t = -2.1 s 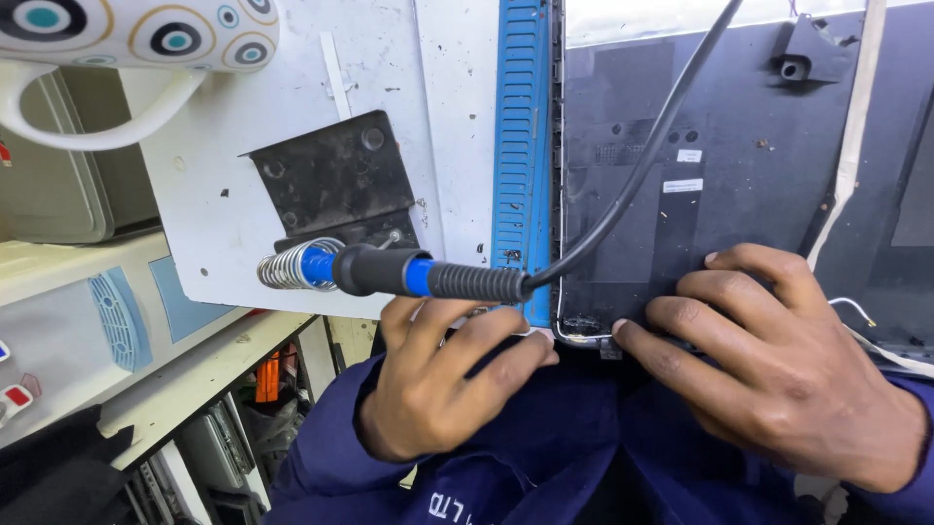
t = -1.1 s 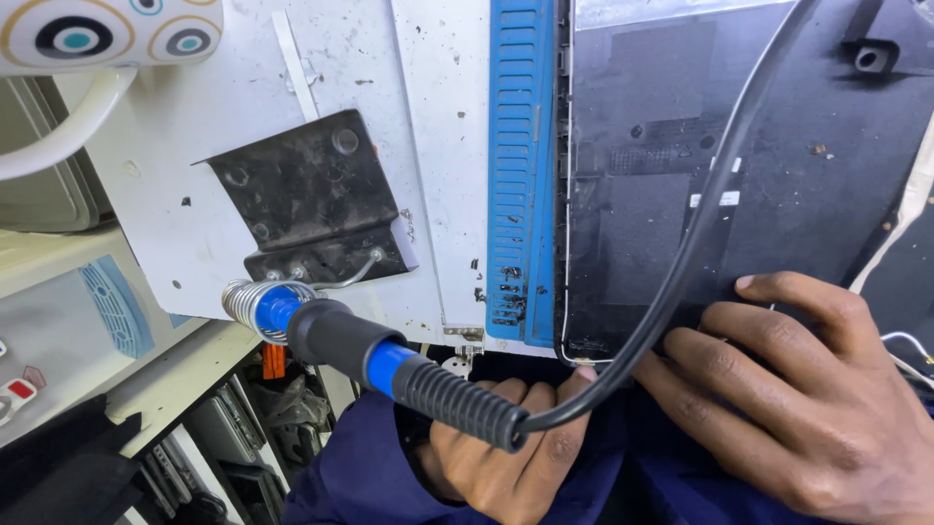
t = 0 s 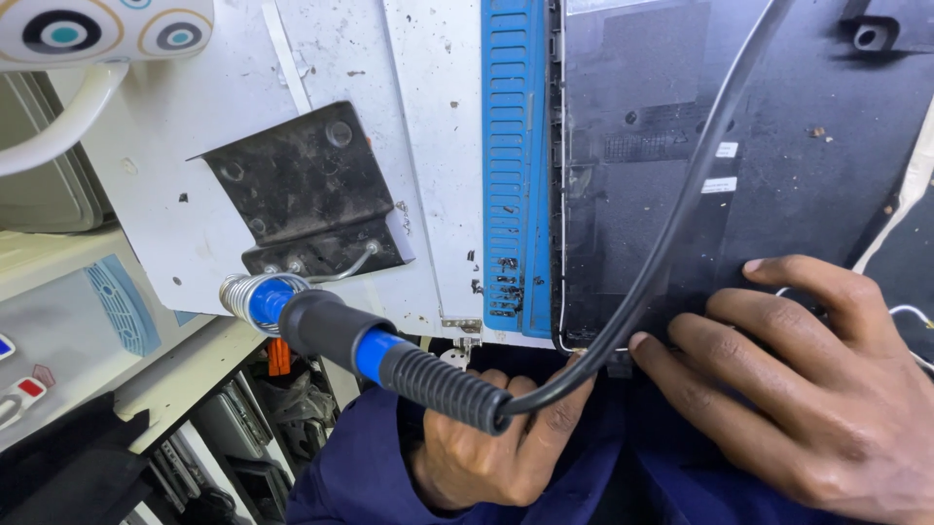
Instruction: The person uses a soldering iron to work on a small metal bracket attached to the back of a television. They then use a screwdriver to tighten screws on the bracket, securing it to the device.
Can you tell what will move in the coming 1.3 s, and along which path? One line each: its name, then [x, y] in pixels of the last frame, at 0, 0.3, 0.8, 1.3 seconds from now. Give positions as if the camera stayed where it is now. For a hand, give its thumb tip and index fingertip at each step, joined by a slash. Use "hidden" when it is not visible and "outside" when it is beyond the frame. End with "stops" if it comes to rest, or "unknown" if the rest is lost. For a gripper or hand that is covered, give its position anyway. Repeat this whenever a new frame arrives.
left hand: [562, 377]/[589, 349] [552, 393]/[589, 359] [576, 404]/[599, 371] [573, 384]/[595, 357]
right hand: [674, 361]/[640, 338] [691, 375]/[653, 351] outside outside

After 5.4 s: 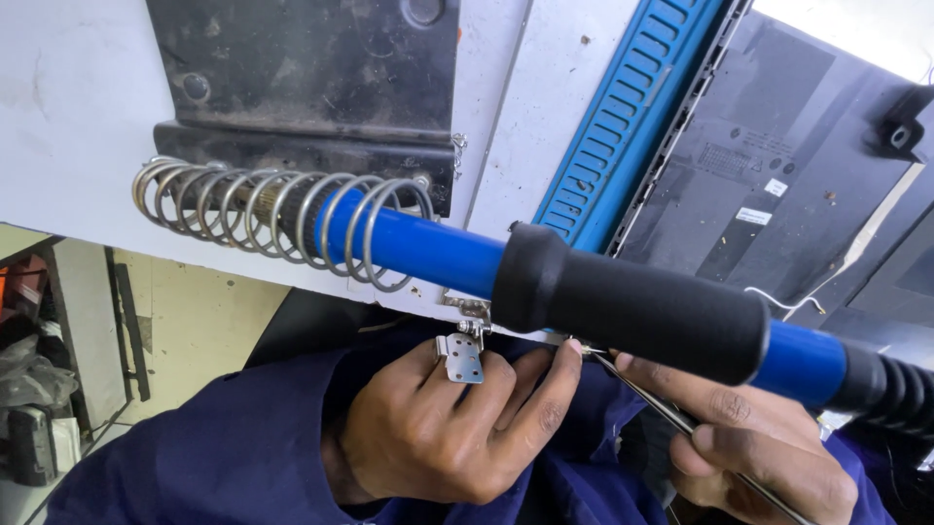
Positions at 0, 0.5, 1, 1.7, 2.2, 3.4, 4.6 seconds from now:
metal tweezers: hidden hidden [706, 444] [673, 440] [703, 462] [713, 459] [751, 456]
left hand: [555, 355]/[579, 342] [549, 355]/[573, 345] [552, 360]/[576, 347] [542, 364]/[567, 347] [555, 361]/[577, 348] [558, 403]/[575, 367] [574, 371]/[598, 352]

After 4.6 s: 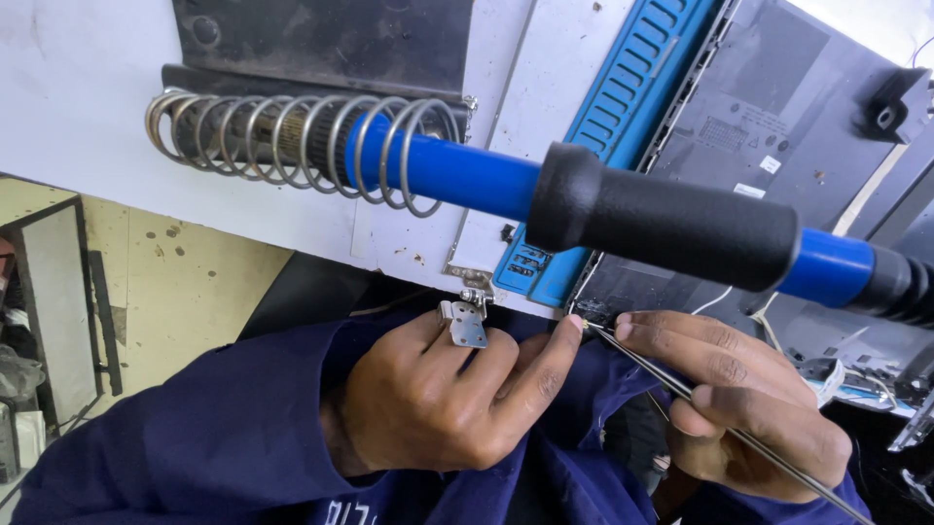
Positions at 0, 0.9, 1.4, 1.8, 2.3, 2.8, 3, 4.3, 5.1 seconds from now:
metal tweezers: [721, 419] [721, 417] [719, 415] [713, 414] [748, 426] [802, 455] [797, 444] [770, 387] [768, 351]
left hand: [553, 337]/[577, 319] [553, 339]/[576, 318] [552, 338]/[576, 317] [548, 337]/[575, 315] [546, 338]/[574, 319] [543, 343]/[572, 323] [543, 347]/[571, 327] [544, 349]/[570, 327] [510, 351]/[558, 323]
right hand: [678, 427]/[712, 427] [677, 427]/[714, 418] [678, 423]/[703, 412] [671, 411]/[692, 402] [695, 421]/[718, 418] [782, 407]/[723, 352] [689, 361]/[658, 337] [728, 370]/[736, 347] [719, 333]/[717, 327]

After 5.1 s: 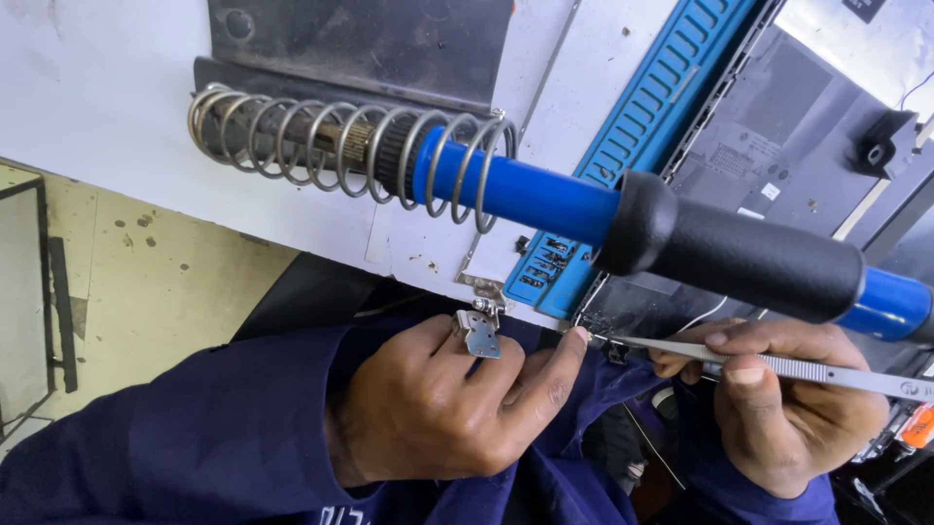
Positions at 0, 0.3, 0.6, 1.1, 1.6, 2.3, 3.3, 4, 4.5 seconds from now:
metal tweezers: [781, 366] [780, 351] [778, 348] [755, 440] [728, 455] [819, 403] hidden [805, 395] [770, 384]
left hand: [537, 359]/[583, 332] [540, 355]/[579, 334] [539, 356]/[574, 332] [537, 352]/[573, 334] [535, 354]/[572, 333] [543, 351]/[570, 338] [571, 359]/[610, 344] [578, 363]/[602, 338] [576, 349]/[594, 327]
right hand: [734, 348]/[728, 341] [747, 339]/[722, 334] [747, 337]/[733, 325] [676, 388]/[661, 381] [675, 389]/[654, 393] [769, 373]/[782, 372] unknown

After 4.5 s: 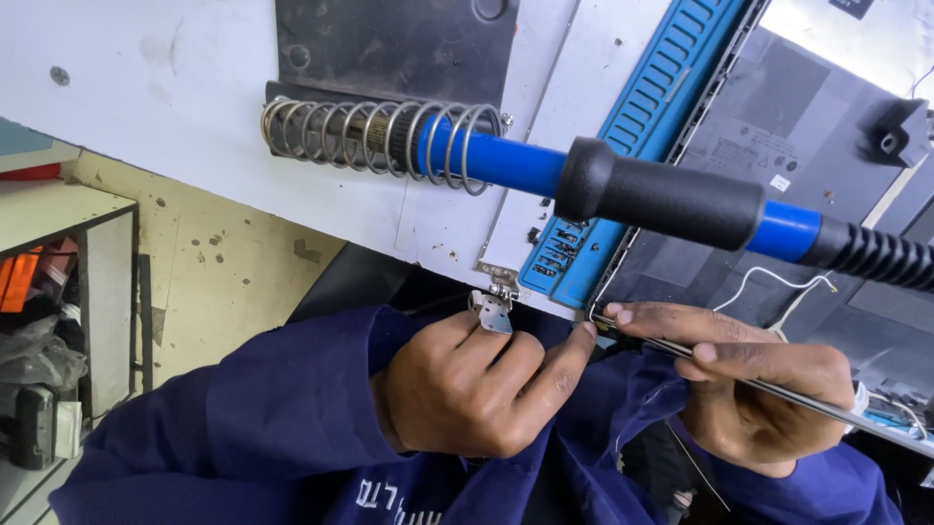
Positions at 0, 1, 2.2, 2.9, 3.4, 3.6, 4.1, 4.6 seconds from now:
metal tweezers: [759, 384] [862, 445] [750, 384] [737, 389] [750, 408] [761, 385] [753, 400] [749, 403]
left hand: [570, 346]/[590, 328] [557, 355]/[579, 334] [559, 324]/[573, 287] [568, 329]/[574, 289] [562, 328]/[574, 289] [561, 322]/[574, 287] stops
right hand: [680, 372]/[683, 354] [802, 438]/[784, 422] [678, 352]/[681, 343] [665, 349]/[656, 336] [681, 368]/[665, 340] [752, 371]/[697, 346] [714, 370]/[694, 359] [709, 370]/[689, 360]

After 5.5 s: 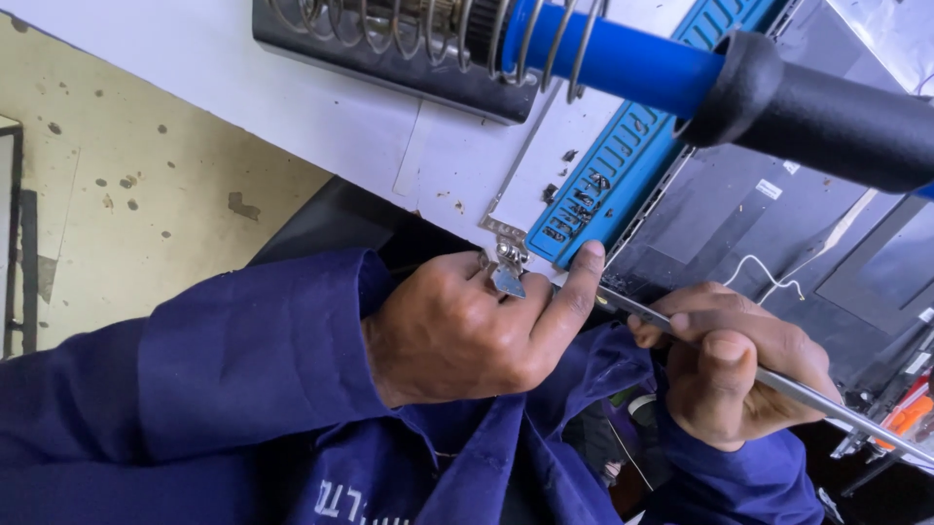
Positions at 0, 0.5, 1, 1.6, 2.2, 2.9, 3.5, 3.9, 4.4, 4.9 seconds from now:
metal tweezers: [771, 378] [834, 429] [787, 375] [863, 453] [898, 320] [875, 324] [867, 310] outside outside outside
left hand: [575, 287]/[595, 249] [587, 292]/[612, 262] [567, 303]/[632, 283] [558, 301]/[617, 284] [534, 297]/[609, 260] [526, 295]/[607, 257] [520, 296]/[602, 258] [518, 309]/[590, 284] [569, 410]/[587, 379] [563, 442]/[591, 403]
right hand: [729, 339]/[699, 324] [776, 380]/[731, 356] [734, 334]/[726, 295] [792, 388]/[828, 380] [783, 268]/[777, 238] [791, 274]/[747, 227] [774, 264]/[740, 216] outside [924, 353]/outside outside

